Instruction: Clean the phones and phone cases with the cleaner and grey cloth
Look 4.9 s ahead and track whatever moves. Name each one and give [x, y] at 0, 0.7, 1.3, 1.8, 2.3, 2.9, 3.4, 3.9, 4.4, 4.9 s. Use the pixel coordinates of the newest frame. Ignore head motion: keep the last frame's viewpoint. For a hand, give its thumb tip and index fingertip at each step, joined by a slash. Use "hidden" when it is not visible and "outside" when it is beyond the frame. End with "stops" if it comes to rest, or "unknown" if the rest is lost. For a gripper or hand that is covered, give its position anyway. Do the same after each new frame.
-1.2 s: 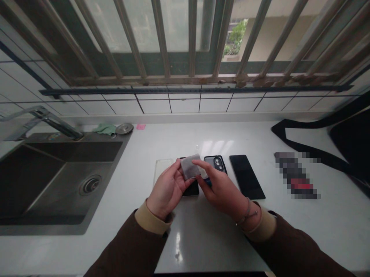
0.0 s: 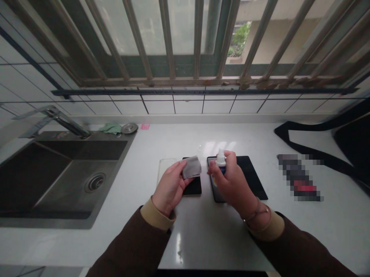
grey cleaning cloth: [191, 167] [194, 171] [195, 169] [201, 165] [205, 168] [194, 183] [197, 186] [196, 185] [216, 157] [196, 171]
small cleaner spray bottle: [220, 165] [189, 140] stops
clear phone case: [165, 167] [165, 167] [165, 167] [165, 167] [165, 167] [185, 172] [193, 184] [192, 180] [188, 177] [196, 184]
left hand: [187, 161]/[192, 160] [188, 163]/[194, 163] [186, 161]/[194, 160] [185, 157]/[189, 157] [159, 169]/[160, 160] [177, 161]/[177, 154] [176, 154]/[182, 162] [178, 155]/[200, 160] [175, 155]/[189, 157] [184, 157]/[195, 154]
right hand: [211, 163]/[215, 158] [184, 146]/[185, 139] [203, 140]/[202, 145] [206, 160]/[204, 166] [211, 161]/[209, 169] [199, 177]/[195, 182] [202, 176]/[191, 176] [202, 175]/[192, 176] [221, 155]/[218, 161] [198, 184]/[190, 180]

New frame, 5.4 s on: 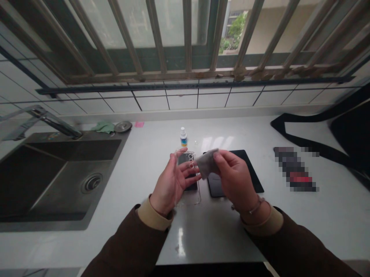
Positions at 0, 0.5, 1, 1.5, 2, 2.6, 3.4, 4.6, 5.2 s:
grey cleaning cloth: [207, 163] [192, 164] [185, 197] [191, 167] [179, 201] [208, 155] [182, 192] [183, 188] [191, 164]
clear phone case: [187, 178] [192, 186] [185, 178] [190, 189] [183, 178] [189, 183] [184, 178] [177, 171] [187, 177]
left hand: [173, 152]/[186, 150] [184, 155]/[195, 155] [173, 152]/[186, 151] [185, 158]/[198, 159] [171, 153]/[183, 152] [180, 155]/[193, 155] [174, 153]/[187, 153] [164, 148]/[177, 150] [176, 152]/[188, 152]
right hand: [214, 154]/[208, 158] [197, 175]/[187, 169] [188, 194]/[186, 199] [195, 176]/[185, 169] [185, 205]/[178, 206] [212, 157]/[207, 155] [186, 199]/[180, 199] [191, 182]/[188, 184] [197, 175]/[187, 171]

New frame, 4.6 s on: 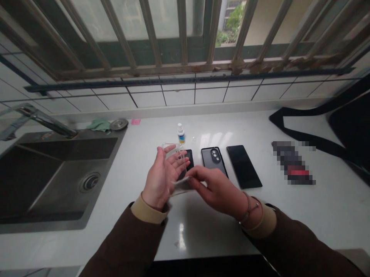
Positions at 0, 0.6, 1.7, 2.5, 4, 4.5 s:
grey cleaning cloth: [182, 185] [189, 161] [184, 189] [198, 161] [199, 163] [183, 190]
clear phone case: [175, 168] [185, 174] [178, 165] [189, 175] [186, 168] [175, 172]
left hand: [161, 146]/[175, 147] [173, 149]/[186, 148] [161, 150]/[172, 149] [182, 161]/[189, 154] [191, 166]/[182, 147] [176, 152]/[168, 147]
right hand: [189, 179]/[186, 181] [196, 171]/[185, 168] [184, 186]/[181, 188] [208, 153]/[199, 152] [209, 161]/[205, 162] [183, 190]/[180, 192]

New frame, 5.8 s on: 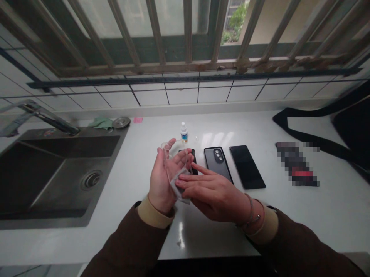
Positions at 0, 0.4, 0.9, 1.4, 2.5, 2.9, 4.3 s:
grey cleaning cloth: [181, 184] [180, 183] [201, 155] [177, 188] [195, 158] [176, 192] [186, 171]
clear phone case: [177, 169] [177, 168] [193, 181] [184, 171] [192, 185] [176, 170] [181, 168]
left hand: [161, 147]/[174, 141] [161, 147]/[175, 141] [185, 152]/[203, 154] [174, 150]/[188, 144] [187, 153]/[205, 156] [161, 149]/[178, 146] [165, 148]/[179, 151]
right hand: [192, 196]/[181, 200] [190, 194]/[183, 196] [205, 166]/[196, 162] [188, 199]/[177, 198] [203, 167]/[194, 165] [189, 200]/[175, 202] [194, 180]/[182, 181]

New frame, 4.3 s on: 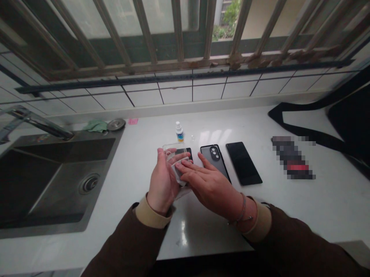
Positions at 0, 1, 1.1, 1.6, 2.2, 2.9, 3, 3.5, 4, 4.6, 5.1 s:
grey cleaning cloth: [182, 171] [202, 155] [198, 160] [197, 161] [200, 158] [184, 179] [183, 181] [182, 198] [180, 210] [180, 212] [182, 213]
clear phone case: [177, 168] [181, 178] [182, 177] [181, 179] [180, 180] [160, 173] [154, 171] [154, 166] [160, 163] [157, 163] [153, 163]
left hand: [160, 149]/[174, 151] [168, 148]/[187, 158] [168, 148]/[186, 160] [162, 146]/[182, 153] [163, 146]/[182, 148] [141, 144]/[157, 144] [132, 144]/[147, 144] [158, 144]/[151, 138] [164, 153]/[154, 152] [162, 144]/[162, 148] [183, 155]/[180, 146]
right hand: [190, 180]/[178, 181] [205, 155]/[201, 151] [202, 159]/[197, 156] [202, 158]/[198, 159] [207, 152]/[203, 155] [187, 174]/[185, 175] [185, 176]/[185, 178] [182, 189]/[182, 191] [183, 207]/[178, 206] [182, 210]/[178, 209] [184, 211]/[179, 210]

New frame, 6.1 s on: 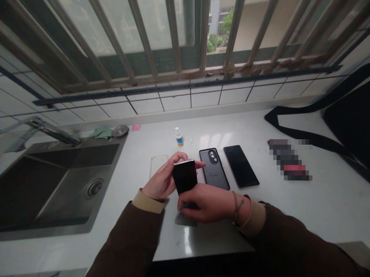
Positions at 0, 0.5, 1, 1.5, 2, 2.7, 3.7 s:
grey cleaning cloth: [185, 217] [189, 206] [178, 211] [186, 191] [183, 169] [194, 156] [195, 154]
black phone with silver edge: [186, 177] [173, 173] [176, 169] [175, 163] [181, 167] [188, 174] [188, 176]
left hand: [172, 158]/[186, 163] [141, 151]/[174, 148] [155, 149]/[173, 147] [165, 153]/[182, 151] [177, 153]/[190, 152] [186, 158]/[193, 151] [189, 160]/[200, 157]
right hand: [185, 215]/[181, 216] [185, 197]/[186, 199] [183, 213]/[177, 214] [191, 177]/[189, 180] [188, 181]/[179, 179] [196, 165]/[188, 159] [198, 164]/[190, 158]

